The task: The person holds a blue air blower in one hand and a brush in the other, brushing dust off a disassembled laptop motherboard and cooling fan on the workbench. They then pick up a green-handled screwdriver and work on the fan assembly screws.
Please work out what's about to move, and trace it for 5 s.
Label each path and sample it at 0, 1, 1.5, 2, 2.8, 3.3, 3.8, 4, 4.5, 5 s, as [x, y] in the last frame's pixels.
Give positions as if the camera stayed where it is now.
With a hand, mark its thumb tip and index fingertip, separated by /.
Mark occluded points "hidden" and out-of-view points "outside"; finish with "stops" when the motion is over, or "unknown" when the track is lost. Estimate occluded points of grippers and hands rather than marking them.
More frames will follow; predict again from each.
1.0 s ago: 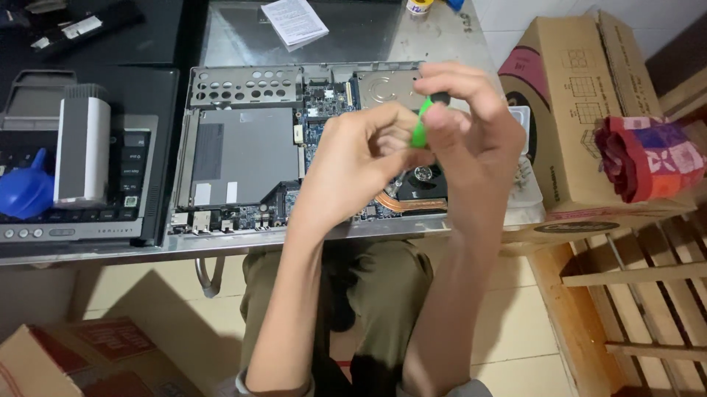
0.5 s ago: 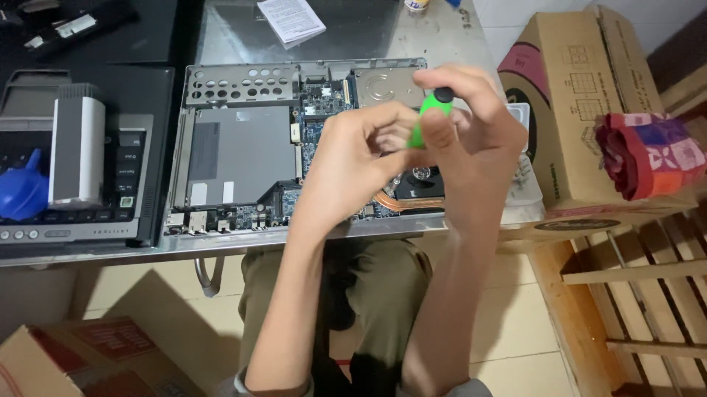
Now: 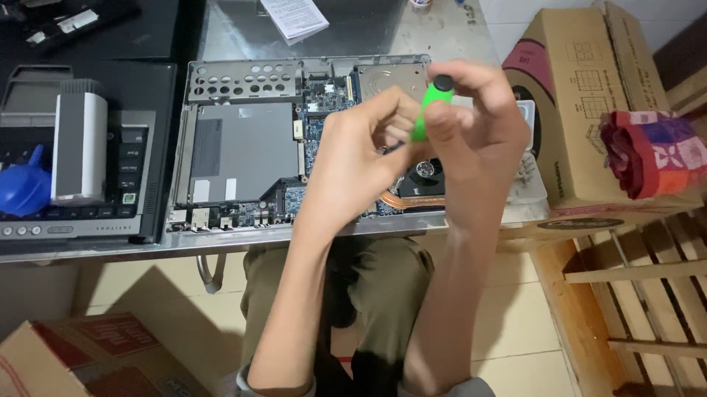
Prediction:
green-handled screwdriver: [429, 112] [388, 16] [382, 43] [380, 40] [399, 48] [408, 49] stops
left hand: [423, 146]/[418, 127] [405, 58]/[394, 16] [394, 61]/[381, 45] [393, 61]/[381, 43] [399, 72]/[396, 54] [411, 80]/[408, 46] [415, 83]/[394, 69] [412, 85]/[405, 53] [415, 86]/[401, 57] [409, 76]/[388, 56]
right hand: [445, 97]/[443, 75] [406, 12]/outside [382, 28]/outside [381, 26]/outside [401, 29]/[395, 15] [421, 18]/[414, 14] [408, 16]/outside [426, 14]/[418, 2] [399, 20]/outside [389, 27]/[405, 4]

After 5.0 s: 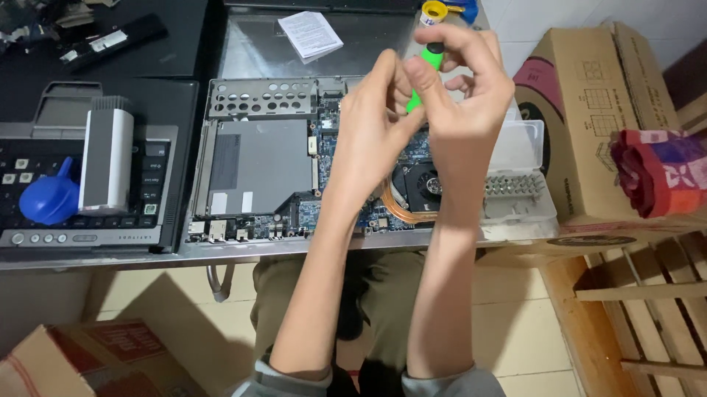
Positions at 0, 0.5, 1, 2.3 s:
green-handled screwdriver: [421, 82] [411, 84] stops
left hand: [424, 103]/[404, 84] [417, 105]/[398, 98] [411, 104]/[409, 86] [407, 110]/[408, 91]
right hand: [407, 62]/[423, 41] [410, 56]/[415, 47] [422, 52]/[421, 40] [421, 51]/[414, 42]

